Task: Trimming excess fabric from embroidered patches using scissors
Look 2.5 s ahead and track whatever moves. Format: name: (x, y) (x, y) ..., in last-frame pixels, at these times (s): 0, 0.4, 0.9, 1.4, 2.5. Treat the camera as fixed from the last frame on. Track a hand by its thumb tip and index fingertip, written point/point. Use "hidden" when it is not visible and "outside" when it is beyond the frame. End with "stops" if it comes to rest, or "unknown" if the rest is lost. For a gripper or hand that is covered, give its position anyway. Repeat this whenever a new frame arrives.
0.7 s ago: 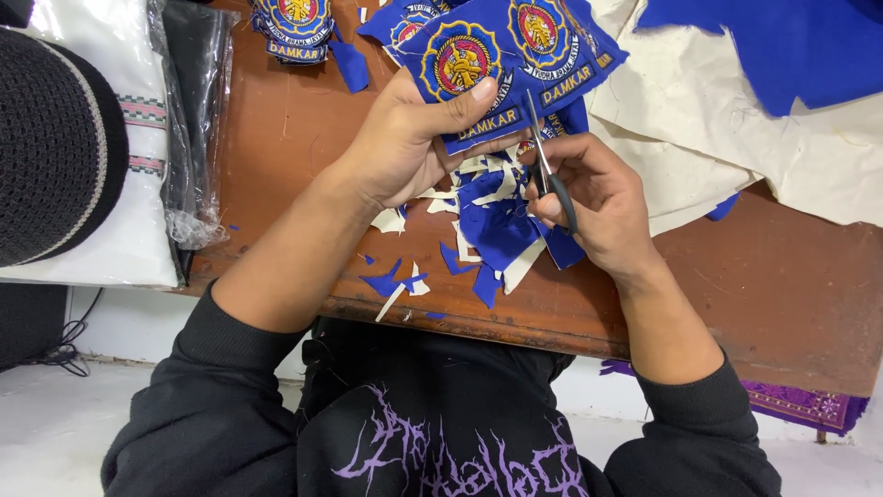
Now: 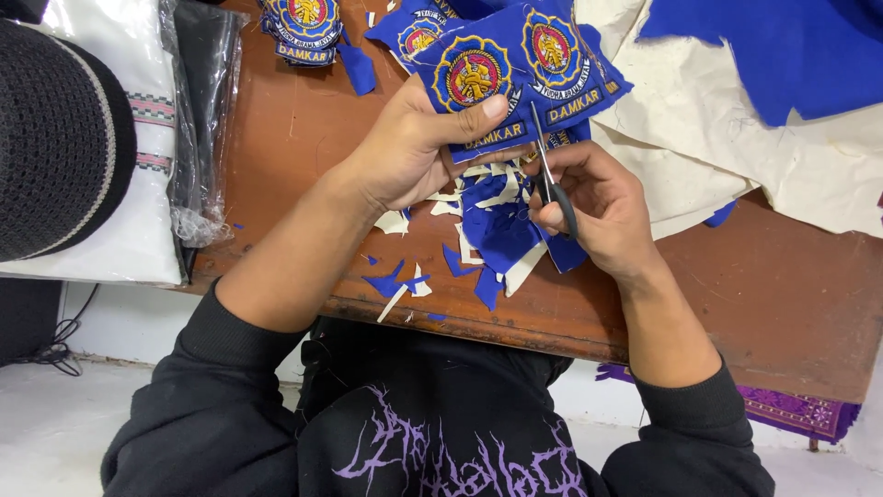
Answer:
left hand: (502, 107)/(525, 73) (502, 109)/(521, 74) (508, 116)/(529, 75) (508, 113)/(530, 77) (521, 115)/(532, 80)

